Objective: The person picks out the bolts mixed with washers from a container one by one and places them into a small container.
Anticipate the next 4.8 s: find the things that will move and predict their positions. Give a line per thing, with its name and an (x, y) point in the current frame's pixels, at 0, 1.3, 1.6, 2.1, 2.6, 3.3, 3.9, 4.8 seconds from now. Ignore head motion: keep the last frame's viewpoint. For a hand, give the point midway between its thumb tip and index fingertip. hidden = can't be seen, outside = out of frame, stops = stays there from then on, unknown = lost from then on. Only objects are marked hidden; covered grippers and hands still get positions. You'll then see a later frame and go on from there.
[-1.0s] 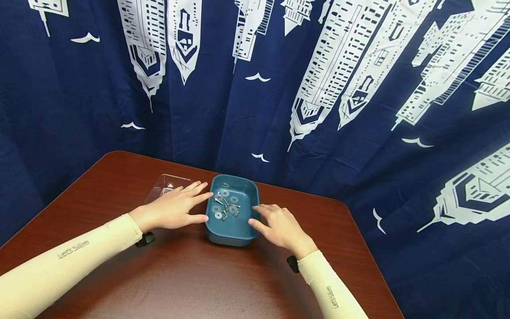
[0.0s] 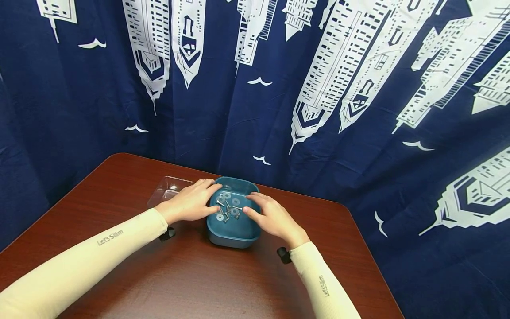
right hand: (249, 203) (243, 184) (242, 180) (241, 178) (238, 182) (232, 191) (233, 193) (229, 200)

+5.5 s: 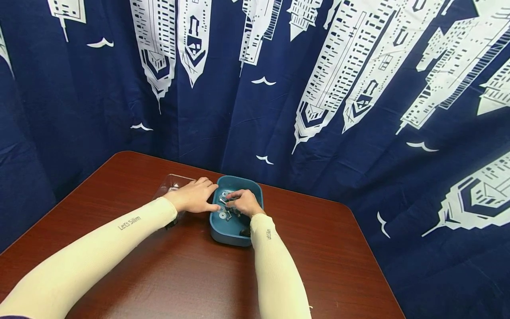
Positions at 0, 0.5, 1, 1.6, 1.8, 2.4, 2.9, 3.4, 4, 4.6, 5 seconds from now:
silver bolt: (223, 201) (223, 201) (223, 201) (223, 204) (223, 204) (225, 204) (225, 203) (226, 200) (227, 196) (229, 192) (229, 190)
right hand: (232, 202) (232, 202) (231, 203) (231, 205) (231, 206) (233, 205) (234, 203) (235, 200) (238, 197) (239, 191) (240, 189)

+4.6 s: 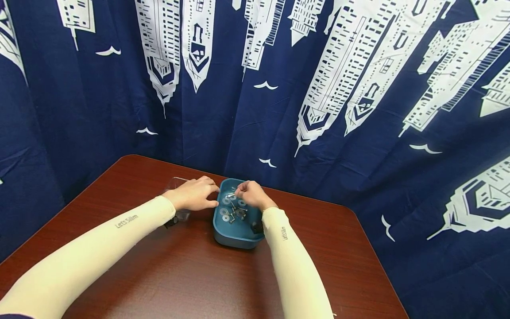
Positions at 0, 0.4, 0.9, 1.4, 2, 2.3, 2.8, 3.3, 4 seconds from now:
silver bolt: (232, 195) (233, 193) (228, 189) (219, 186) (208, 185) (202, 186) (195, 186) (189, 189) (182, 210)
left hand: (225, 198) (219, 194) (206, 190) (194, 187) (182, 188) (178, 187) (175, 186) stops
right hand: (242, 194) (243, 191) (238, 187) (229, 184) (218, 183) (213, 183) (206, 185) (200, 187) (198, 189)

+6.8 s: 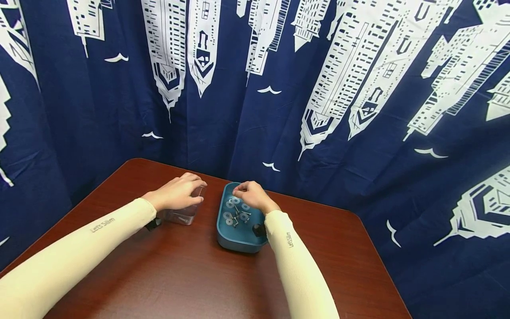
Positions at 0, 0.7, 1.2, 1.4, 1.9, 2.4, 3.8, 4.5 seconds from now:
left hand: (211, 192) (226, 196) (231, 199) stops
right hand: (239, 193) (245, 194) (245, 195) (244, 196) (246, 197) (244, 201) (241, 208) (240, 208)

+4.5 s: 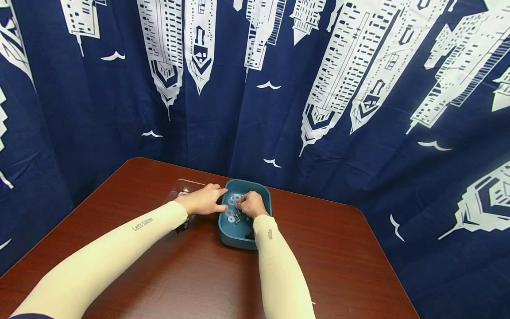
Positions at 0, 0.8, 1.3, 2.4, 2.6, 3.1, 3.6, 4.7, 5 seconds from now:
right hand: (242, 206) (245, 208) (245, 209) (245, 208) (245, 209) (245, 207) (247, 208) (254, 205) (254, 205)

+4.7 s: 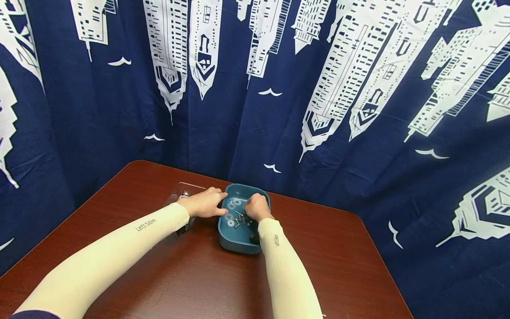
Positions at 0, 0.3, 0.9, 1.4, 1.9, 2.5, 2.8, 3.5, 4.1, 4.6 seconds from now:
silver bolt: hidden hidden hidden (243, 213) (241, 209) (241, 202) (239, 197) (237, 194) (230, 193) (223, 192)
left hand: (233, 203) (233, 203) (233, 203) (233, 204) (233, 203) (233, 203) (233, 203) (230, 197) (220, 193) (209, 190)
right hand: (254, 210) (253, 210) (252, 211) (251, 212) (251, 210) (250, 202) (248, 199) (243, 192) (234, 188) (228, 189)

